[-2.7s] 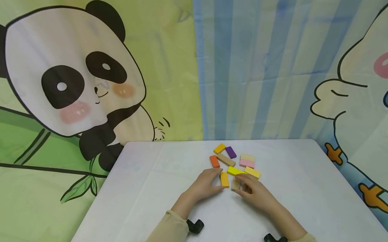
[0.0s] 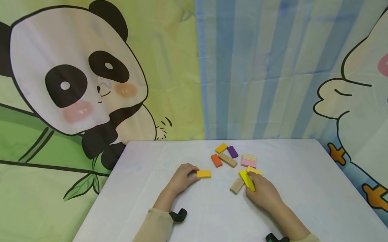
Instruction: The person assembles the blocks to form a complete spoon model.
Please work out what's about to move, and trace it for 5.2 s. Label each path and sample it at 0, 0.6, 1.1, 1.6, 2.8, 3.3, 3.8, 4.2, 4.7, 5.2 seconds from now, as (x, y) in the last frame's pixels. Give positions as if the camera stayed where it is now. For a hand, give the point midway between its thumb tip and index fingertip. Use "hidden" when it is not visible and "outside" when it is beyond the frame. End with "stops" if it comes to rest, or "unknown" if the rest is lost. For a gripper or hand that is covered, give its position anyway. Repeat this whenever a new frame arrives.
long bright yellow block: (247, 180) (246, 180) (246, 182) (246, 182) (210, 194) (224, 183) (208, 189) (206, 189) stops
right hand: (247, 182) (244, 181) (245, 184) (245, 185) (208, 196) (221, 185) (205, 192) (203, 193) (202, 193) (211, 182)

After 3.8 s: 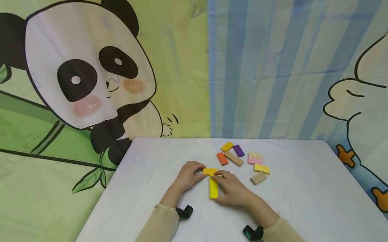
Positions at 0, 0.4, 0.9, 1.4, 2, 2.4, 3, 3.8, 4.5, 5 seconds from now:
short natural wood block: (258, 178) (258, 178) (258, 178) (258, 178) (258, 180) (258, 179) (258, 178) (236, 177) (214, 201) (212, 208)
left hand: (205, 172) (205, 172) (205, 172) (204, 171) (210, 176) (210, 182) unknown
right hand: (211, 190) (209, 191) (208, 191) (218, 180) (256, 176) (258, 178) (256, 178) (233, 178) (212, 202) (208, 209)

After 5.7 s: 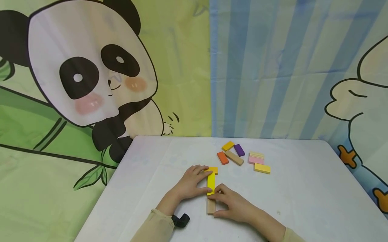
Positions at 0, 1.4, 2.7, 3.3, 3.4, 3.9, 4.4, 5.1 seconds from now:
pale yellow block: (263, 168) (261, 167) (258, 172) (256, 173) (256, 173) (251, 171) (231, 183) (212, 212)
right hand: (209, 207) (262, 163) (258, 173) (254, 174) (254, 174) (248, 171) (228, 183) (209, 214)

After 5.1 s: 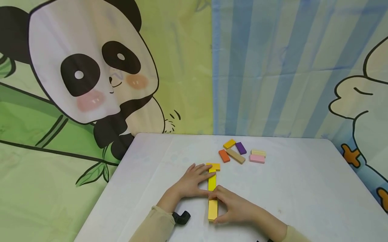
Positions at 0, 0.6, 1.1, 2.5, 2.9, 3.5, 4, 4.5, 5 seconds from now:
pale yellow block: (213, 210) (211, 219) stops
long natural wood block: (236, 156) (236, 156) (236, 156) (236, 156) (235, 156) (236, 154) (212, 157) (220, 153) (214, 159)
right hand: (210, 212) (208, 221) (209, 223) (233, 168) (239, 160) (240, 158) (217, 160) (224, 156) (219, 161)

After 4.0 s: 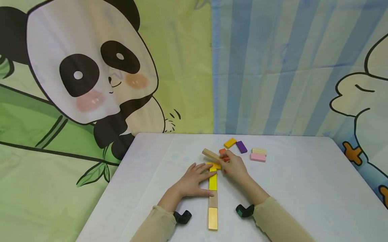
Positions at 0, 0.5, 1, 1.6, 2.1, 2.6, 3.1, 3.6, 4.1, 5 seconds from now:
long natural wood block: (213, 157) (220, 152) (215, 158) stops
pink block: (258, 157) (258, 157) (258, 157) (258, 157) (258, 157) (256, 157) (254, 157) (253, 160) (251, 161) (250, 161)
right hand: (218, 160) (224, 156) (220, 160) (219, 161) (220, 161) (243, 159) (252, 163) (258, 161) (254, 160) (250, 161)

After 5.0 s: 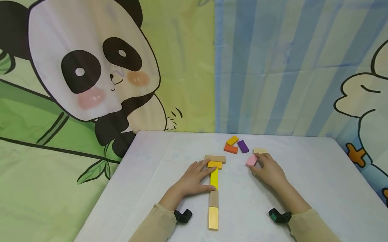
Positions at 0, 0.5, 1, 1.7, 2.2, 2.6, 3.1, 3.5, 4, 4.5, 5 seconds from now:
pink block: (252, 161) (233, 150) (215, 147) (207, 149) stops
red-orange block: (231, 149) (231, 149) (231, 149) (231, 149) (231, 149) (231, 149) (231, 149) (231, 148) (233, 150) (235, 154) (236, 155)
right hand: (252, 161) (232, 152) (214, 148) (206, 149) (206, 149) (214, 144) (236, 148) (236, 151) (238, 153) (235, 156) (233, 157)

